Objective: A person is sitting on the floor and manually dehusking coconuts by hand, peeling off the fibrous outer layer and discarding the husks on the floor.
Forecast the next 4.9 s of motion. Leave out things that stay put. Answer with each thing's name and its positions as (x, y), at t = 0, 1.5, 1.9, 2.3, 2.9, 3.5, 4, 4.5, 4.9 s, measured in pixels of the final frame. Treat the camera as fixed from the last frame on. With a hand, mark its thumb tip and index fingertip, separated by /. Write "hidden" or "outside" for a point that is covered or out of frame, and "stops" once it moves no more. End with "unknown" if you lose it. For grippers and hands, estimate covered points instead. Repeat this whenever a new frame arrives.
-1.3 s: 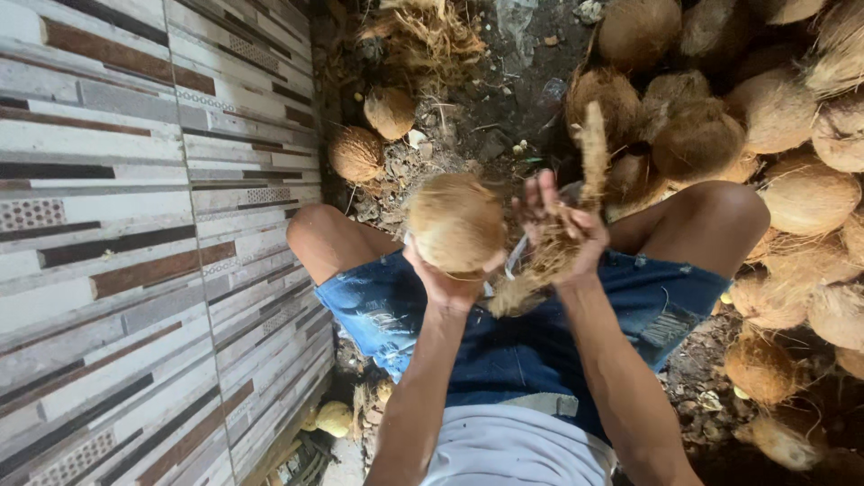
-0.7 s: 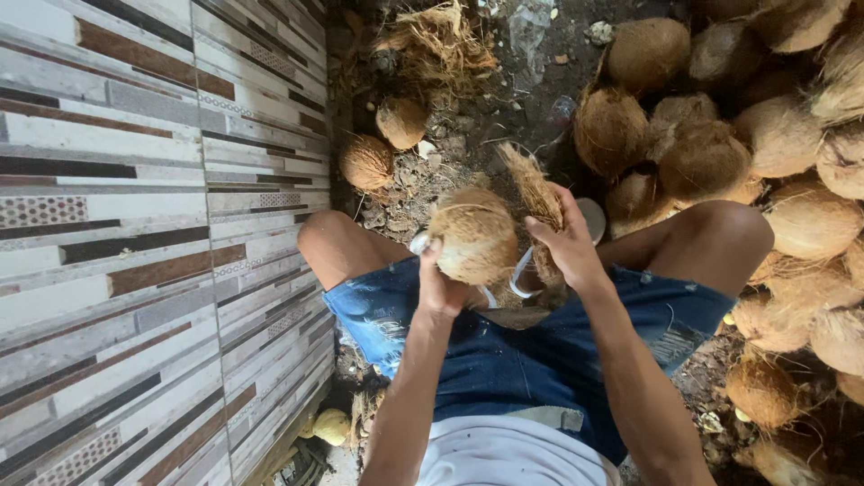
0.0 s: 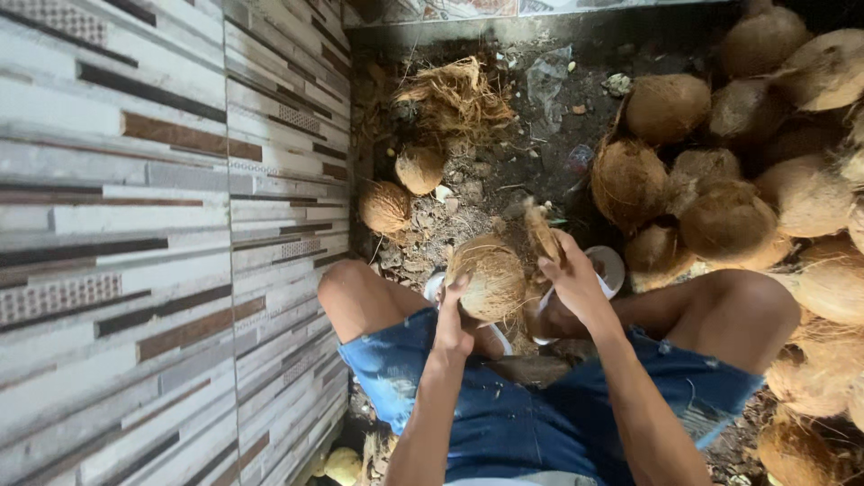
small round dehusked coconut: (486, 278) (461, 256) (459, 251) (451, 248) (436, 206) (428, 203) (435, 201) (446, 183) (479, 198)
bunch of long coconut husk strips: (543, 238) (466, 86) (464, 68) (472, 79) stops
left hand: (466, 277)/(462, 275) (447, 259)/(447, 269) (447, 258)/(433, 251) (441, 249)/(419, 264) (448, 219)/(417, 218) (439, 220)/(406, 222) (445, 233)/(421, 228) (481, 212)/(475, 218) (533, 215)/(514, 215)
right hand: (540, 265)/(550, 235) (453, 135)/(443, 110) (478, 84)/(443, 53) (461, 121)/(465, 121) (427, 200)/(456, 195) (407, 211)/(449, 192) (433, 228)/(412, 242) (510, 210)/(508, 190) (635, 200)/(623, 177)

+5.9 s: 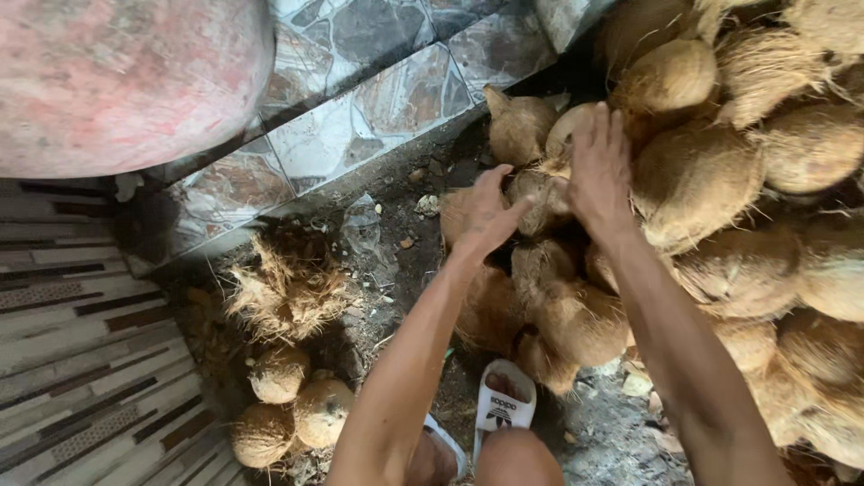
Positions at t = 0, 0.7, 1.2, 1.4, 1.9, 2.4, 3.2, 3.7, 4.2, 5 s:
large coconut with fibrous tuft: (579, 138) (573, 137) (570, 138) (567, 129) (554, 154) (557, 181) (590, 198) (518, 371) outside outside
left hand: (535, 206)/(510, 173) (532, 222)/(510, 181) (545, 164)/(515, 136) (560, 175)/(532, 147) (554, 144)/(519, 136) (561, 187)/(523, 166) (592, 237)/(552, 186) (490, 397)/(458, 327) outside outside
right hand: (556, 191)/(580, 134) (542, 136)/(550, 121) (555, 189)/(544, 133) (558, 172)/(543, 126) (545, 194)/(566, 133) (525, 236)/(590, 174) (557, 225)/(626, 205) (546, 340)/(537, 294) outside outside

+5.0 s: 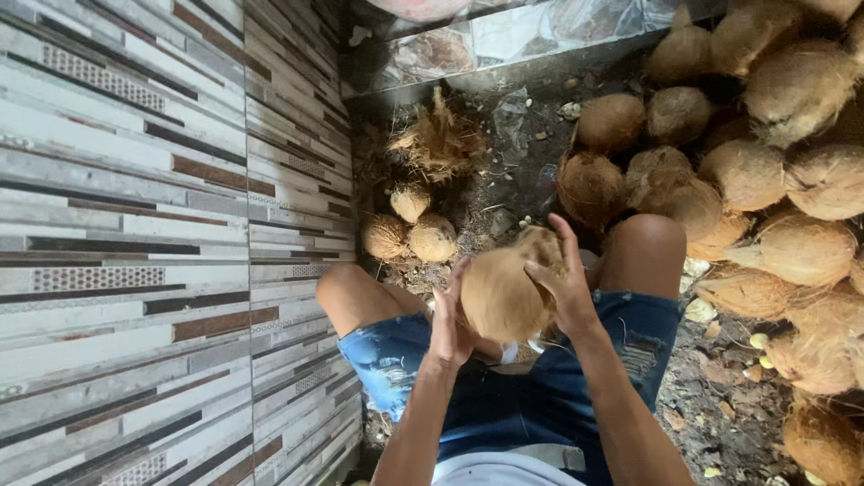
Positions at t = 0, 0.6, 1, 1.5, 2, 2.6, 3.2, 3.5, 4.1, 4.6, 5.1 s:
large coconut with fibrous tuft: (506, 292) (476, 304) (475, 305) (474, 308) (478, 307) (470, 305) (471, 303) (470, 305) (476, 303) (472, 301) (464, 305)
clump of coconut husk fibers: hidden hidden hidden hidden (520, 266) (516, 269) (536, 267) (524, 268) (547, 276) (526, 267) (517, 263)
left hand: (441, 293)/(470, 260) (432, 299)/(469, 287) (453, 317)/(451, 280) (456, 313)/(452, 282) (447, 308)/(457, 287) (462, 315)/(442, 278) (452, 315)/(440, 278) (470, 323)/(441, 277) (449, 308)/(450, 274) (461, 311)/(441, 276) (419, 298)/(450, 277)
right hand: (526, 267)/(551, 220) (496, 276)/(509, 244) (489, 280)/(502, 261) (502, 262)/(504, 262) (528, 260)/(527, 261) (488, 271)/(522, 303) (520, 276)/(522, 287) (503, 269)/(532, 302) (537, 281)/(545, 294) (508, 268)/(528, 301) (505, 264)/(501, 280)

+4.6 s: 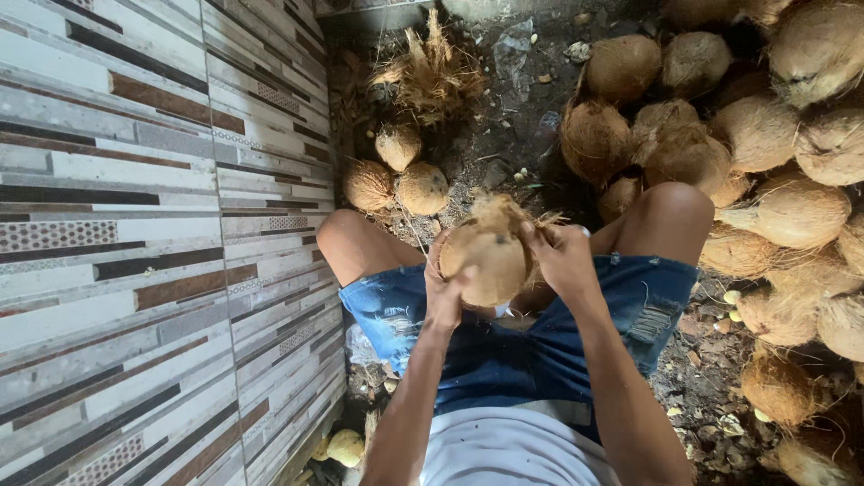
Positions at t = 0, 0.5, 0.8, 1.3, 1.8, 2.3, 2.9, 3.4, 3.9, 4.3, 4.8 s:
clump of coconut husk fibers: (548, 227) (538, 223) (530, 236) (534, 231) (556, 237) (547, 233) (561, 235) (555, 233) (552, 247) (557, 230) (571, 266)
left hand: (476, 274)/(450, 234) (431, 258)/(459, 235) (454, 277)/(444, 244) (466, 287)/(445, 239) (438, 269)/(457, 243) (463, 281)/(446, 235) (464, 284)/(449, 240) (492, 288)/(444, 232) (480, 272)/(452, 227) (488, 281)/(434, 223) (483, 264)/(456, 224)
right hand: (527, 227)/(549, 264) (524, 223)/(519, 240) (508, 237)/(532, 258) (510, 229)/(533, 252) (529, 232)/(532, 250) (523, 227)/(538, 267) (530, 221)/(543, 259) (519, 223)/(539, 264) (558, 247)/(556, 259) (518, 222)/(544, 268) (549, 233)/(543, 274)

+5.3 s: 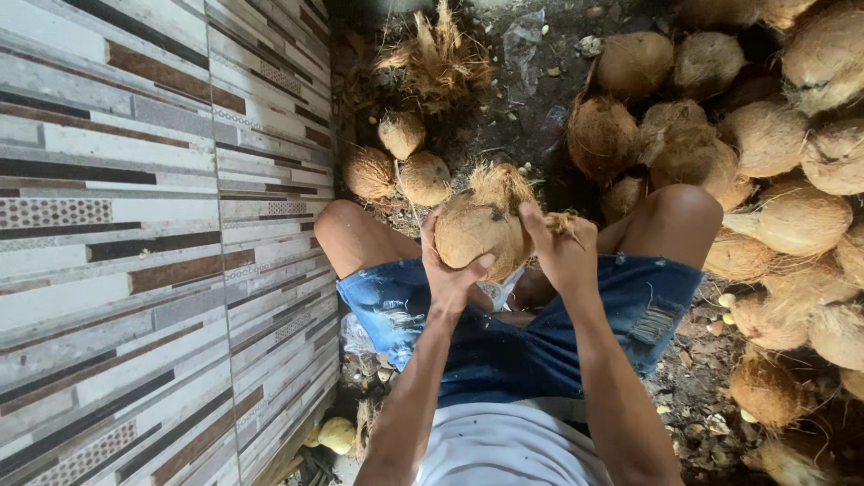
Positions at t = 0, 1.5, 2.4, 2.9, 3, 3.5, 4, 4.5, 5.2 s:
large coconut with fibrous tuft: (481, 236) (478, 235) (474, 238) (475, 240) (478, 240) (467, 230) (466, 235) (467, 222) (443, 210)
clump of coconut husk fibers: (563, 225) (566, 252) (564, 256) (574, 252) (566, 249) (558, 273) (553, 225) (546, 254) (579, 263)
left hand: (489, 265)/(437, 212) (442, 220)/(456, 206) (443, 240)/(453, 225) (470, 256)/(443, 209) (476, 259)/(442, 209) (422, 237)/(450, 218) (435, 233)/(449, 214) (420, 219)/(450, 204) (396, 212)/(422, 196)
right hand: (524, 221)/(542, 263) (552, 245)/(546, 268) (527, 234)/(530, 275) (524, 256)/(554, 279) (511, 262)/(534, 290) (510, 262)/(531, 293) (504, 254)/(510, 254) (512, 266)/(504, 257) (533, 283)/(520, 266)

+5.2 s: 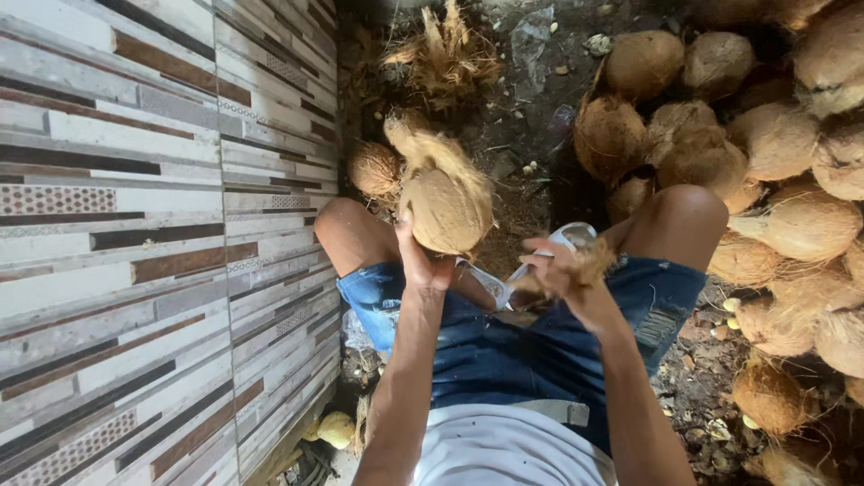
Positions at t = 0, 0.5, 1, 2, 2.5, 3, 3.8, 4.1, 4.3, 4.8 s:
large coconut with fibrous tuft: (447, 208) (493, 250) (498, 259) (511, 268) (508, 264) (503, 262) (501, 257) (499, 257) (499, 255) (494, 248)
clump of coconut husk fibers: (583, 263) (567, 194) (538, 203) (563, 197) (545, 196) (557, 210) (558, 185) (609, 198) (599, 197) (539, 200)
left hand: (400, 210)/(426, 194) (481, 265)/(456, 218) (494, 278)/(467, 225) (493, 278)/(486, 232) (501, 282)/(474, 228) (496, 278)/(476, 230) (500, 272)/(469, 227) (479, 264)/(461, 245) (499, 268)/(471, 230) (503, 278)/(460, 220)
right hand: (536, 282)/(524, 265) (549, 209)/(554, 212) (545, 221)/(545, 223) (554, 213)/(552, 212) (540, 213)/(553, 228) (574, 220)/(564, 223) (560, 208)/(556, 226) (572, 210)/(569, 223) (580, 203)/(576, 224) (539, 214)/(557, 246)

